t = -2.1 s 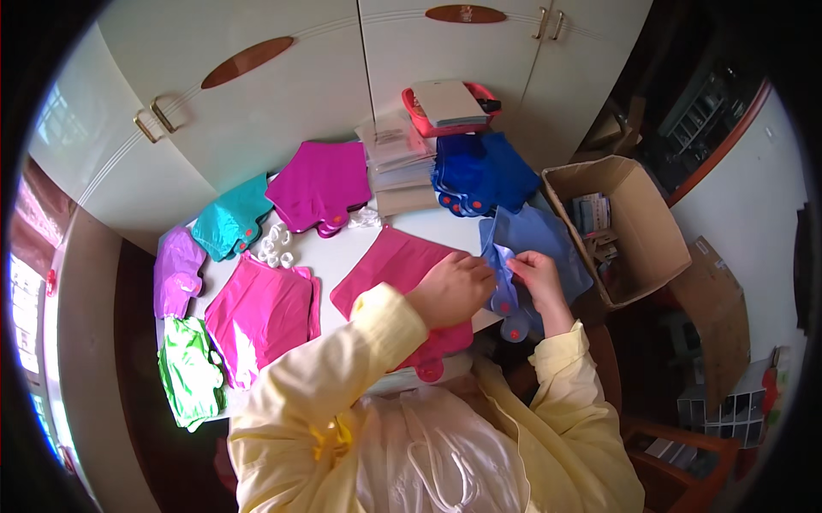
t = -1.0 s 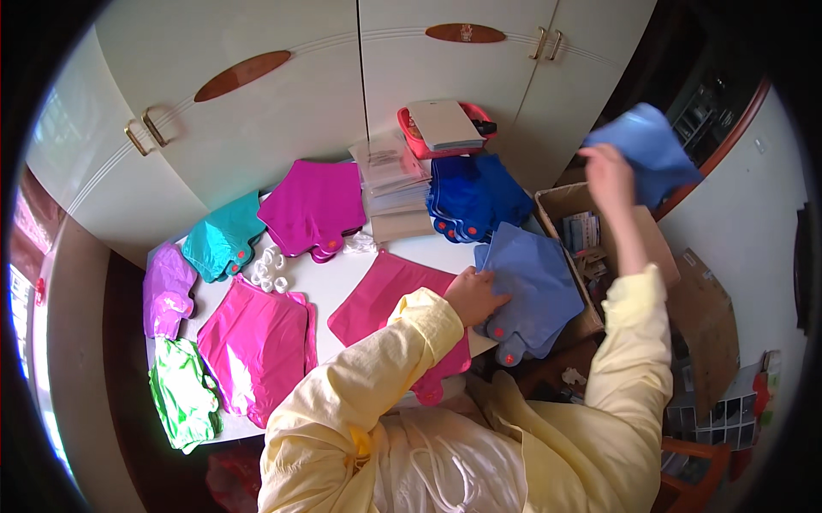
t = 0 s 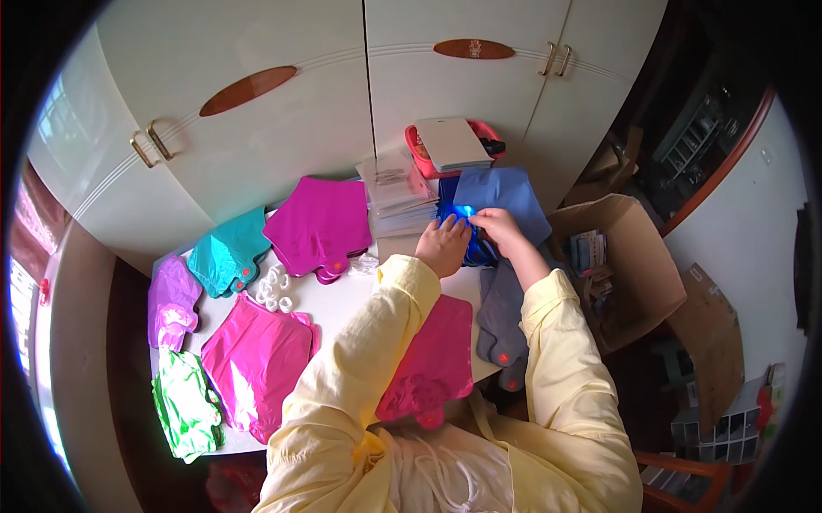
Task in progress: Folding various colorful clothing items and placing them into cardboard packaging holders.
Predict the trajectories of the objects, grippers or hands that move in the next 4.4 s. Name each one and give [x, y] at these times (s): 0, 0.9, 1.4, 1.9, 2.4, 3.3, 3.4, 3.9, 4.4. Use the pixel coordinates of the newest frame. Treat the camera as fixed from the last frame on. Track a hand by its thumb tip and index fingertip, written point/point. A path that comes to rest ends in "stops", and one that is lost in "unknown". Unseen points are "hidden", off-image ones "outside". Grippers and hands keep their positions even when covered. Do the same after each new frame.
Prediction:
slate blue foil star balloon: [503, 201] [612, 122] [309, 210] [312, 212] [317, 208] [321, 208] [320, 207] [322, 206] [315, 209]
dark blue foil star balloon: [460, 215] [597, 84] [259, 218] [265, 237] [281, 234] [281, 230] [281, 229] [285, 231] [264, 240]
magenta foil star balloon: [319, 224] [319, 224] [319, 224] [319, 224] [284, 270] [290, 271] [290, 270] [292, 268] [265, 268]
left hand: [458, 249]/[465, 229] [449, 267]/[457, 237] [273, 274]/[271, 262] [292, 278]/[294, 262] [301, 271]/[303, 268] [306, 265]/[312, 248] [305, 266]/[311, 248] [310, 271]/[308, 266] [323, 280]/[317, 266]
right hand: [470, 217]/[470, 221] [573, 114]/[564, 106] [322, 250]/[320, 250] [319, 256]/[320, 251] [317, 248]/[322, 246] [319, 248]/[324, 246] [319, 248]/[323, 246] [319, 246]/[322, 242] [313, 247]/[308, 246]

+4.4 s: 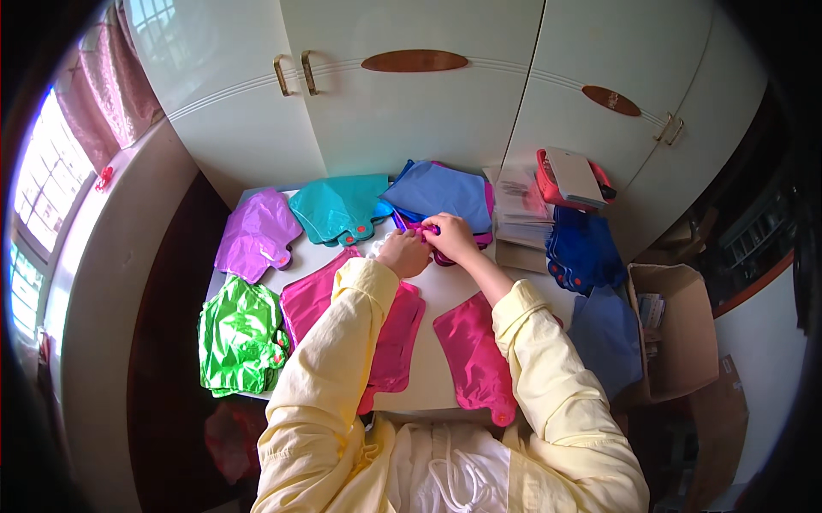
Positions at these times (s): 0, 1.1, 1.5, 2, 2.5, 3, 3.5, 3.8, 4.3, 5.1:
slate blue foil star balloon: [442, 194] [532, 87] [352, 168] [348, 189] [343, 188] [355, 172] [320, 191] [299, 203] [264, 224] [264, 226]
dark blue foil star balloon: [387, 205] [509, 52] [321, 155] [314, 221] [306, 218] [319, 175] hidden hidden hidden hidden
magenta foil star balloon: [416, 228] [457, 120] [336, 188] hidden hidden hidden [416, 174] hidden hidden hidden
teal foil star balloon: [338, 206] [338, 206] [338, 206] [338, 206] [338, 206] [343, 197] [416, 124] [374, 122] hidden hidden
left hand: [426, 262]/[423, 247] [462, 311]/[457, 262] [496, 385]/[491, 342] [419, 357]/[397, 347] [322, 254]/[317, 233] [334, 251]/[331, 235] [335, 250]/[343, 230] [304, 246]/[304, 232] [250, 284]/[261, 270] [244, 278]/[249, 269]
right hand: [429, 228]/[424, 225] [470, 70]/[457, 65] [339, 219]/[344, 220] [335, 228]/[341, 229] [328, 229]/[334, 223] [347, 195]/[351, 198] [449, 99]/[452, 104] [373, 94]/[371, 85] [270, 268]/[272, 267] [263, 267]/[267, 260]

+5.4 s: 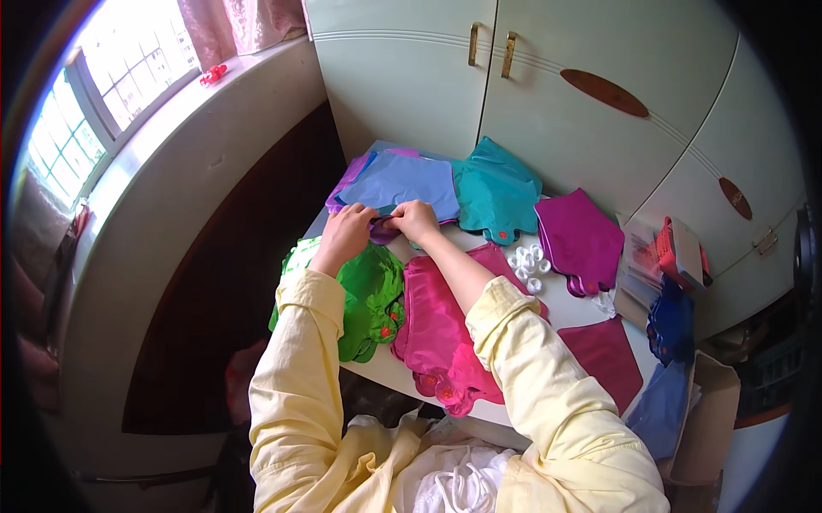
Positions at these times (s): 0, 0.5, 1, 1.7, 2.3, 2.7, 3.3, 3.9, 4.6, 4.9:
slate blue foil star balloon: [403, 183] [405, 182] [415, 175] [480, 81] [336, 278] [332, 279] [338, 271] [476, 150] [582, 363] [600, 385]
lavender foil star balloon: [344, 192] [344, 192] [371, 199] [475, 103] hidden hidden hidden hidden hidden hidden
green foil star balloon: [362, 298] [362, 298] [362, 298] [362, 298] [362, 298] [362, 298] [314, 315] [463, 189] hidden hidden
left hand: [366, 223]/[373, 216] [373, 224]/[374, 219] [379, 230]/[386, 220] [381, 231]/[390, 216] [316, 288]/[318, 271] [267, 293]/[260, 280] [327, 339]/[318, 320] [365, 337]/[344, 300] [541, 397]/[552, 370] [574, 400]/[582, 389]
right hand: [385, 225]/[392, 219] [382, 219]/[390, 219] [394, 200]/[397, 202] [484, 88]/[486, 84] [355, 347]/[357, 343] [349, 343]/[348, 340] [340, 317]/[342, 307] [487, 198]/[481, 187] [611, 454]/[627, 433] [640, 397]/[651, 379]

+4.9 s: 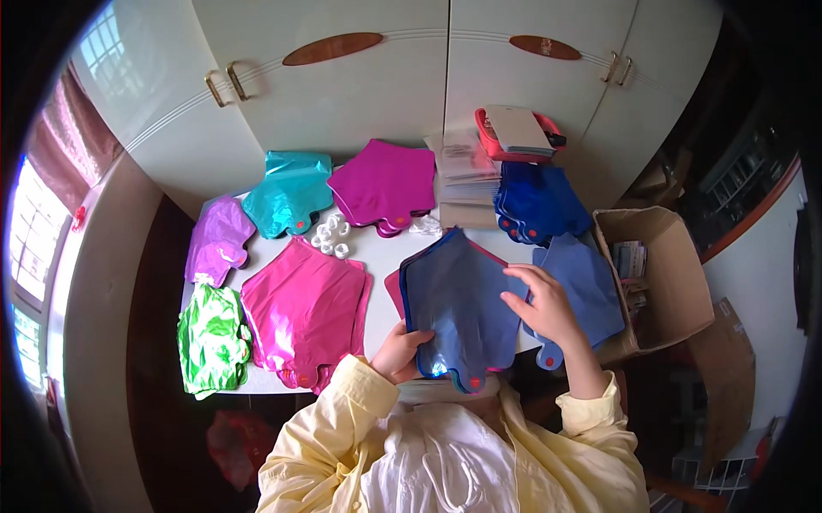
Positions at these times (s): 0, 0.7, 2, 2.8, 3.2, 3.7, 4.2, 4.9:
slate blue foil star balloon: [460, 305] [449, 321] [444, 336] [440, 331] [438, 325] [440, 329] [439, 328] [457, 333]
pink-red foil star balloons: [393, 290] hidden hidden hidden hidden hidden hidden [418, 353]
left hand: [435, 333]/[444, 318] [433, 411]/[437, 391] [431, 389]/[441, 395] [418, 372]/[452, 390] [439, 384]/[450, 395] [440, 382]/[455, 391] [439, 379]/[450, 391] [434, 390]/[436, 402]
right hand: [506, 296]/[509, 272] [476, 298]/[481, 263] [442, 257]/[451, 263] [440, 258]/[444, 261] [433, 231]/[436, 225] [423, 251]/[427, 241] [413, 303]/[411, 294] [421, 254]/[420, 256]

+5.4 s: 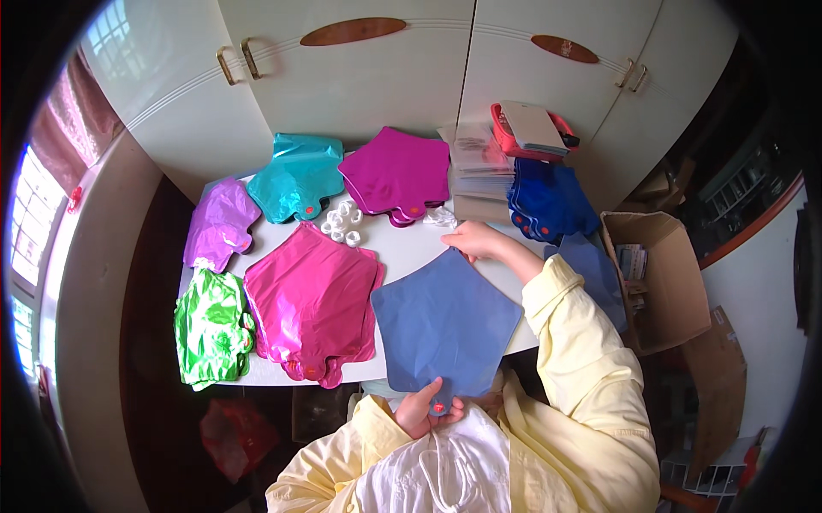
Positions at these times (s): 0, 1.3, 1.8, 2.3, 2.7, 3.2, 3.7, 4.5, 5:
left hand: [437, 378]/[452, 390] [448, 364]/[457, 375] [448, 364]/[461, 378] [411, 333]/[416, 327] [403, 321]/[387, 320] [402, 309]/[386, 311] [404, 304]/[393, 307] [409, 378]/[395, 378] [455, 374]/[466, 378]
right hand: [445, 241]/[458, 254] [434, 309]/[437, 293] [430, 285]/[439, 253] [428, 286]/[438, 250] [426, 288]/[427, 273] [424, 289]/[423, 273] [424, 287]/[421, 265] stops

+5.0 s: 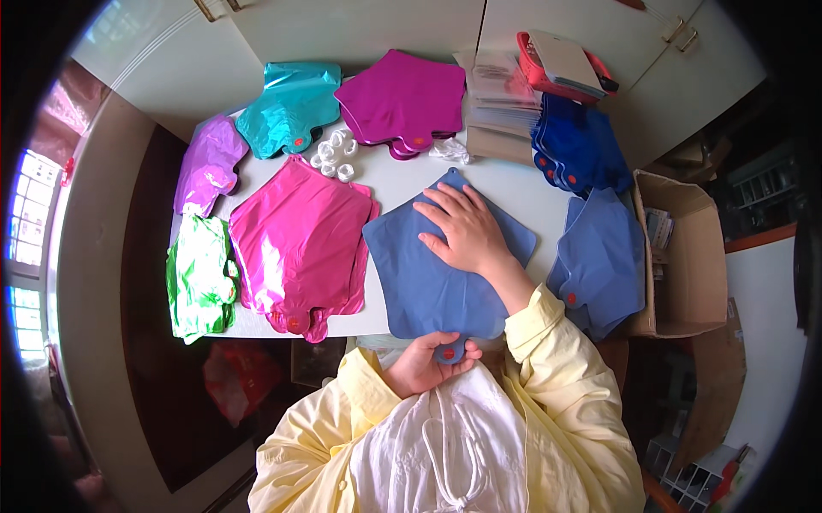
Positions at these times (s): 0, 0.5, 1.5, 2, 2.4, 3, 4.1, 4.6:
slate blue foil star balloon: [447, 263] [447, 264] [452, 265] [453, 261] [465, 263] [468, 264] [472, 265] [474, 259]
left hand: [453, 334]/[466, 339] [450, 330]/[463, 337] [398, 250]/[383, 254] [400, 243]/[386, 247] [428, 253]/[423, 248] [440, 256]/[435, 246] [422, 253]/[428, 216] unknown
right hand: [425, 234]/[422, 204] [424, 239]/[422, 204] [423, 237]/[423, 204] [424, 233]/[424, 199] [429, 229]/[424, 199] [435, 217]/[447, 214] [450, 221]/[456, 221] [437, 254]/[443, 228]

